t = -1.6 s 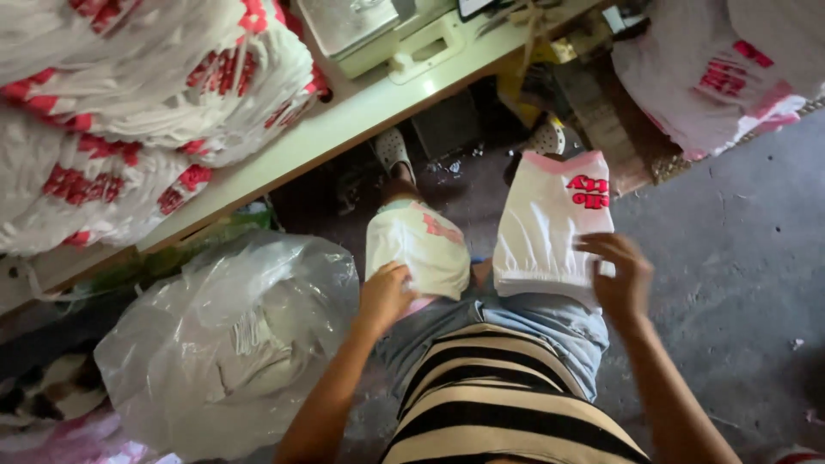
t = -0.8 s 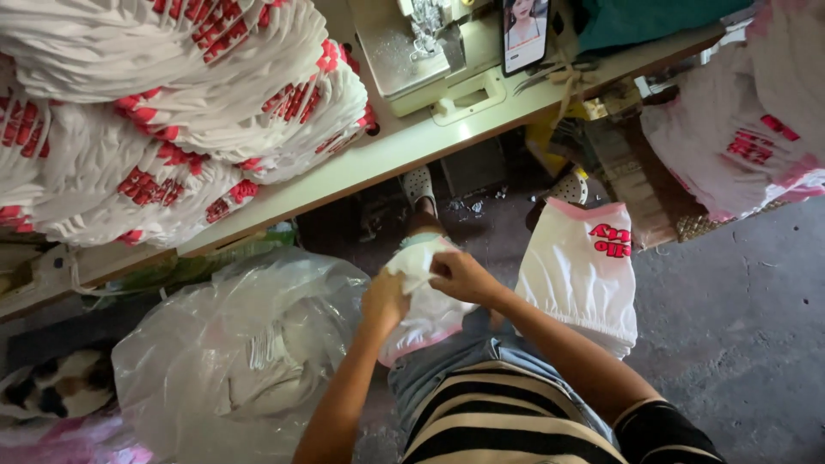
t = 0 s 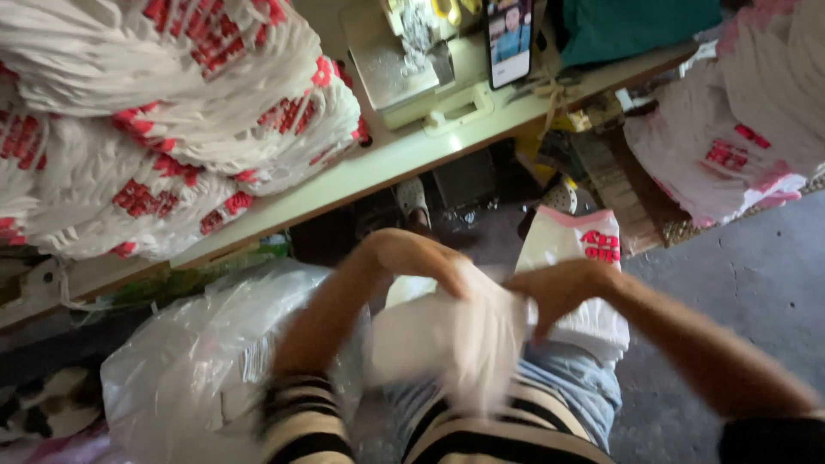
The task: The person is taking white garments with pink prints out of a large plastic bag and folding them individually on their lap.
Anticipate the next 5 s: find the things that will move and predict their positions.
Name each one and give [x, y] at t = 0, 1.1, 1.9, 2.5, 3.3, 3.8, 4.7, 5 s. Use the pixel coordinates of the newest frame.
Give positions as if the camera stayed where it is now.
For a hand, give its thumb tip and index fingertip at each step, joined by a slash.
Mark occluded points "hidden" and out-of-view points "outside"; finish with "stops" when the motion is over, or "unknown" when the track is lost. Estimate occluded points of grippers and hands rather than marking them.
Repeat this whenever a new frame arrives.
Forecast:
white garment with pink print: [458, 335] [576, 247] [681, 211] [603, 242] [563, 270] stops
white garment with pink print: [410, 289] [410, 289] [410, 289] [410, 289] [422, 295] [403, 246] [437, 240] [413, 269]
left hand: [424, 274]/[435, 268] [530, 291]/[501, 282] [578, 245]/[569, 240] [517, 325]/[521, 324] [398, 319]/[397, 319] [367, 206]/[370, 198] [389, 280]/[380, 272] [389, 314]/[372, 298]
right hand: [537, 287]/[515, 257] [685, 263]/[656, 281] [745, 270]/[754, 264] [638, 345]/[614, 327] [427, 309]/[423, 306] [447, 231]/[443, 236] [417, 293]/[415, 270] [428, 307]/[424, 300]

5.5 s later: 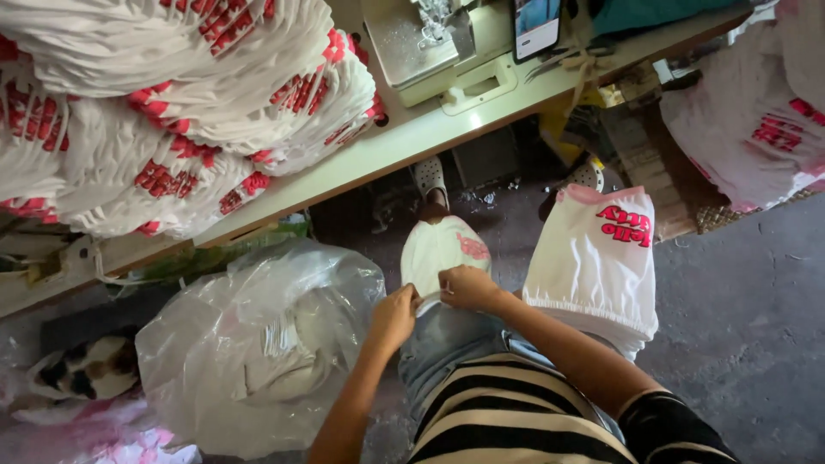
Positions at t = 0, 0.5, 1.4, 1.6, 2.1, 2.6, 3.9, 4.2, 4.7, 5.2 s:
white garment with pink print: [443, 255] [473, 223] [508, 181] [483, 209] [579, 215] [651, 349] [606, 258] [601, 273] stops
left hand: [422, 305]/[416, 305] [434, 227]/[456, 217] [450, 243]/[427, 246] [445, 259]/[422, 256] [526, 288]/[526, 280] [592, 275]/[584, 269] [549, 323]/[554, 314] [618, 335]/[632, 306] [620, 353]/[662, 357] [592, 350]/[615, 336]
right hand: [442, 296]/[447, 292] [499, 228]/[502, 217] [537, 248]/[539, 207] [558, 278]/[560, 230] [670, 263]/[671, 281] [773, 328]/[777, 325] [634, 341]/[640, 323] [682, 315]/[661, 288] [576, 236]/[585, 204] [579, 237]/[592, 202]

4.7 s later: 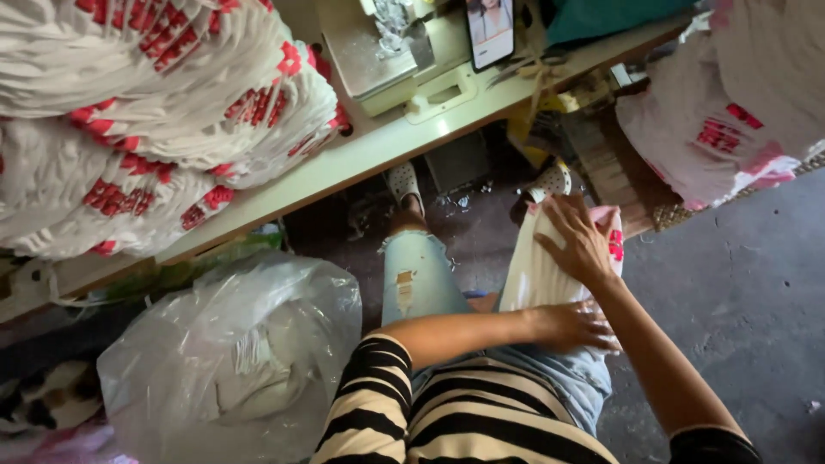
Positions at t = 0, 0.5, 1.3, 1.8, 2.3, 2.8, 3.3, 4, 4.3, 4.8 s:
large clear plastic bag: [229, 358] [229, 358] [229, 358] [229, 358] [229, 358] [229, 358] [229, 358] [229, 358] [229, 358] [264, 368]
stack of white garments: [255, 370] [255, 370] [255, 370] [266, 368] [225, 374] [143, 457] [199, 425] [375, 315] [368, 325] [345, 342]
left hand: [583, 347]/[622, 349] [557, 346]/[577, 332] [205, 352]/[208, 352] [255, 363]/[240, 348] [195, 371]/[198, 377] [136, 425]/[141, 399] [214, 427]/[224, 377] [396, 330]/[396, 330] [355, 323]/[345, 323] [271, 369]/[236, 364]
right hand: [535, 235]/[543, 204] [540, 236]/[551, 202] [478, 240]/[466, 215] [510, 243]/[509, 216] [520, 248]/[516, 226] [478, 282]/[463, 260] [418, 300]/[413, 295] [425, 328]/[421, 321] [425, 336]/[420, 320] [421, 338]/[421, 322]

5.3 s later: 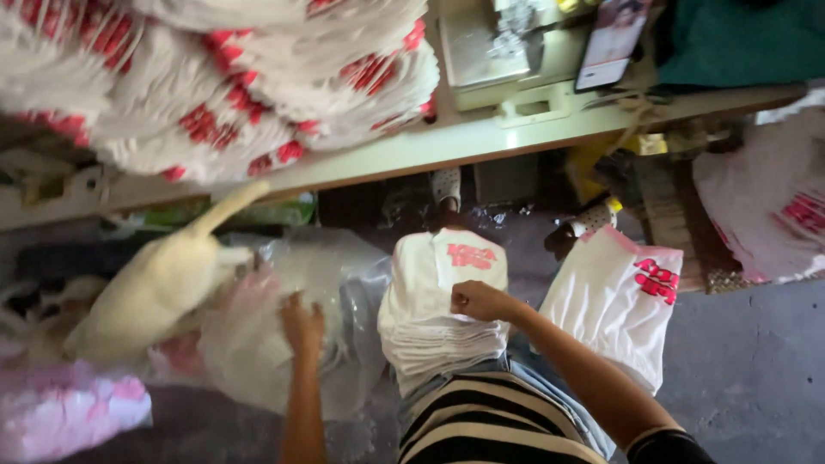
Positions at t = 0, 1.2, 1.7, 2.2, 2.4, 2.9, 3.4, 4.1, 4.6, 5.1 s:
large clear plastic bag: [290, 322] [346, 303] stops
stack of white garments: [443, 307] [445, 324] stops
white garment with pink print: [446, 277] [505, 320] [624, 177] [566, 296] [625, 254] [640, 351] [666, 269] [622, 298] stops
white garment with pink print: hidden hidden [629, 299] [629, 299] [629, 299] [629, 299] [629, 299] [495, 276] [475, 264] [514, 282]
left hand: [320, 300]/[307, 290] [481, 211]/[489, 209] [539, 193]/[519, 196] [572, 289]/[530, 272] [606, 299]/[585, 284] [658, 276]/[671, 273] [592, 315]/[598, 313] [443, 329]/[441, 327] [421, 274]/[413, 252] [467, 244]/[474, 242]
right hand: [453, 308]/[455, 302] [562, 248]/[563, 223] [680, 222]/[686, 209] [705, 273]/[675, 281] [750, 297]/[729, 323] [807, 348]/[818, 343] [738, 361]/[732, 359] [466, 323]/[462, 317] [468, 273]/[470, 261] [504, 314]/[501, 295]

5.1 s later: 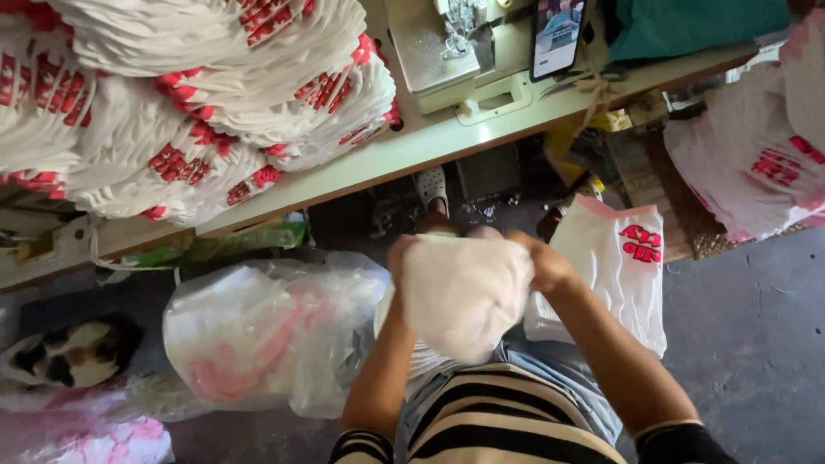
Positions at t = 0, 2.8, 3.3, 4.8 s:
large clear plastic bag: [273, 333] [187, 321] [174, 320] [174, 320]
white garment with pink print: [464, 291] [465, 275] [457, 288] [564, 195]
left hand: [440, 251]/[447, 249] [97, 346]/[75, 341] [515, 276]/[506, 246] [494, 272]/[484, 267]
right hand: [484, 316]/[480, 297] [567, 232]/[560, 233] [583, 250]/[566, 254] [650, 290]/[662, 272]

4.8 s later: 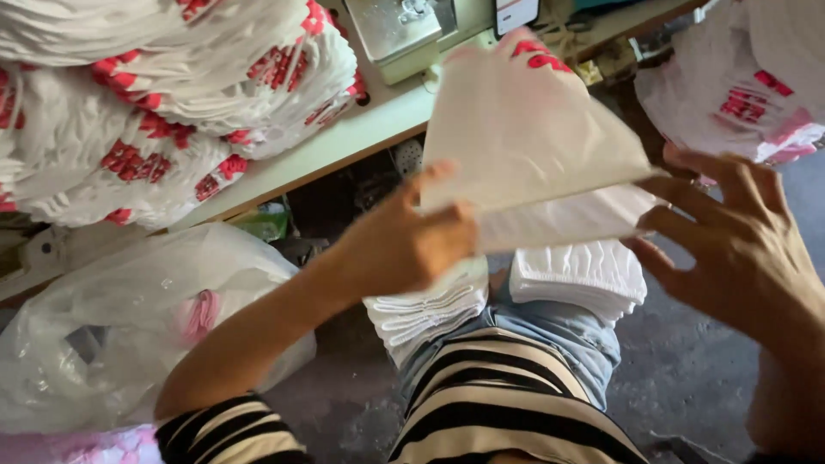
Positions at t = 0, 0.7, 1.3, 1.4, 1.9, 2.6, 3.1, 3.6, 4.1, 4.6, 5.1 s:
white garment with pink print: [531, 148] outside [651, 169] [634, 180] [605, 213] stops
white garment with pink print: [425, 254] [425, 254] [425, 254] [425, 254] [425, 254] [425, 254] [427, 256] [423, 247] [475, 207] [485, 118] [461, 238]
left hand: [474, 243]/[465, 239] [595, 202]/[607, 194] [537, 283]/[540, 280] [534, 286]/[537, 283] [615, 300]/[626, 275] [564, 310]/[591, 301] [423, 314]/[418, 312] [406, 290]/[397, 285] [424, 204]/[458, 183] [429, 218]/[413, 220] [435, 238]/[415, 242]
right hand: [634, 244]/[645, 225] [795, 235]/[806, 237] [647, 292]/[644, 284] [639, 300]/[634, 289] [634, 215]/[611, 209] [558, 198]/[563, 172] [438, 305]/[434, 303] [421, 277]/[422, 269] [469, 232]/[458, 215] [529, 217]/[531, 194] [501, 220]/[490, 209]

